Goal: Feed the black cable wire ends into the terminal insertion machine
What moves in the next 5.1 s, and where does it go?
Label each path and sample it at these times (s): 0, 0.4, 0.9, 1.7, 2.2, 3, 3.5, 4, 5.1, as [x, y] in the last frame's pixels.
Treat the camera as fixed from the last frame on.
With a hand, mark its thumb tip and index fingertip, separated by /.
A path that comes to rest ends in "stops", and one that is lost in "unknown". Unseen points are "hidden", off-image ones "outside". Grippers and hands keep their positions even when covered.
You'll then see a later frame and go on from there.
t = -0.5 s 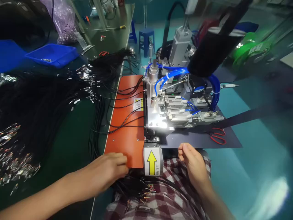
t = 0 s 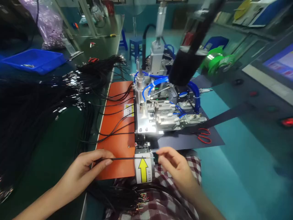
black cable: [110, 159] [101, 160] [112, 159] [112, 159] [109, 159] stops
left hand: [110, 161]/[115, 159] [138, 162]/[143, 157] [151, 150]/[151, 157] [151, 150]/[152, 150] [147, 142]/[145, 149] [151, 148]/[150, 152] [153, 161]/[150, 161] [153, 153]/[149, 156] [154, 155]/[151, 158]
right hand: [160, 156]/[158, 155] [152, 156]/[151, 157] [160, 146]/[156, 151] [150, 150]/[152, 154] [149, 151]/[150, 156] [155, 146]/[155, 150] [149, 153]/[151, 157] [155, 153]/[157, 156] [154, 151]/[156, 156]

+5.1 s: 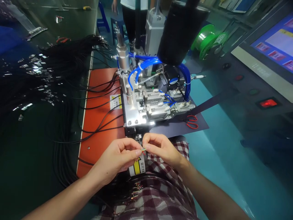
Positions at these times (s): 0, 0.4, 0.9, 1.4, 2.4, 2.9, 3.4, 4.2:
black cable: [91, 164] [92, 164] [94, 162] [95, 161] [93, 164] [93, 164] [94, 153] [95, 150]
left hand: [145, 150]/[141, 153] [143, 146]/[138, 152] [141, 145]/[138, 150] [139, 144]/[138, 149] [141, 145]/[138, 151] [141, 146]/[138, 151] [130, 140]/[136, 138] [126, 143]/[138, 136]
right hand: [144, 146]/[147, 150] [144, 142]/[145, 147] [141, 146]/[144, 148] [141, 145]/[143, 148] [142, 142]/[143, 146] [142, 144]/[142, 149] [145, 133]/[146, 138] [143, 133]/[144, 138]

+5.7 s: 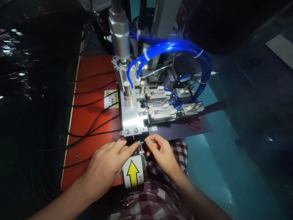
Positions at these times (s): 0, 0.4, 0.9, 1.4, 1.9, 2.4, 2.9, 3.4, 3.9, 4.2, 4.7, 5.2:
black cable: [83, 161] [83, 161] [80, 164] [80, 163] [79, 165] [80, 164] [80, 165] [84, 164] [73, 173] [76, 160] [83, 143] [83, 143]
left hand: [125, 152]/[137, 143] [124, 152]/[136, 143] [125, 151]/[134, 146] [123, 151]/[135, 145] [124, 152]/[135, 145] [123, 152]/[134, 145] [124, 154]/[135, 144] [127, 155]/[137, 145] [107, 171]/[112, 151] [108, 170]/[111, 150] [105, 147]/[109, 129] [50, 215]/[68, 213]
right hand: [147, 140]/[146, 144] [143, 139]/[145, 144] [144, 147]/[143, 152] [143, 138]/[142, 142] [143, 139]/[143, 145] [142, 139]/[143, 144] [141, 138]/[142, 145] [141, 138]/[143, 144] [141, 140]/[142, 146] [149, 136]/[144, 141] [159, 142]/[154, 146] [164, 150]/[159, 154]

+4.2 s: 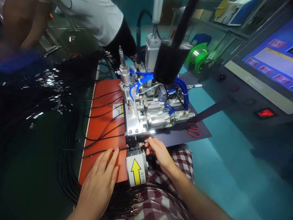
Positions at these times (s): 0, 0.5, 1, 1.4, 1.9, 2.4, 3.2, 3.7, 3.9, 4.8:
black cable: [95, 153] [101, 141] stops
left hand: [116, 166]/[119, 149] [115, 146]/[118, 132] [75, 195]/[86, 199] [74, 200]/[82, 213] [94, 167]/[99, 161] [147, 158]/[151, 159] [146, 159]/[146, 158] [144, 153]/[143, 157] [144, 155]/[143, 158] [142, 152]/[141, 154]
right hand: [148, 137]/[145, 143] [157, 142]/[154, 147] [161, 148]/[158, 153] [164, 150]/[162, 154] [144, 165]/[143, 156] [155, 154]/[152, 157] [145, 157]/[147, 162] [143, 157]/[145, 164] [146, 155]/[146, 160] [146, 150]/[144, 154]

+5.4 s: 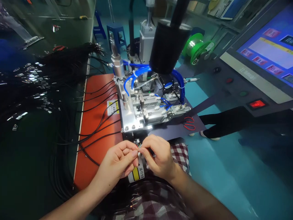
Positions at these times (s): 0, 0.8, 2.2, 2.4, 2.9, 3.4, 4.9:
right hand: [142, 150]/[142, 153] [153, 150]/[147, 154] [139, 154]/[141, 160] [139, 154]/[141, 161] [142, 150]/[144, 155] [141, 149]/[143, 155] [140, 153]/[143, 155]

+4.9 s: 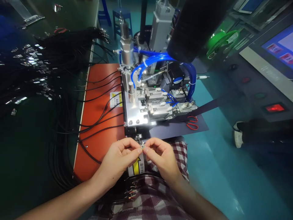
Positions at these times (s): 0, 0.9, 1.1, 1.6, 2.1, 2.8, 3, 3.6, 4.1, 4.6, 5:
black cable: [94, 159] [93, 160] [93, 161] [93, 160] [92, 161] [94, 149] stops
left hand: [143, 148]/[140, 153] [142, 148]/[139, 154] [142, 148]/[140, 154] [143, 148]/[141, 153] [144, 148]/[141, 154] [130, 140]/[139, 135] stops
right hand: [143, 148]/[145, 151] [147, 144]/[145, 147] [144, 147]/[144, 148] [143, 147]/[143, 150] [143, 147]/[145, 152] [145, 133]/[146, 137] [143, 133]/[145, 137] [144, 133]/[144, 137] [143, 134]/[145, 137] [145, 132]/[145, 137] [143, 131]/[143, 136]

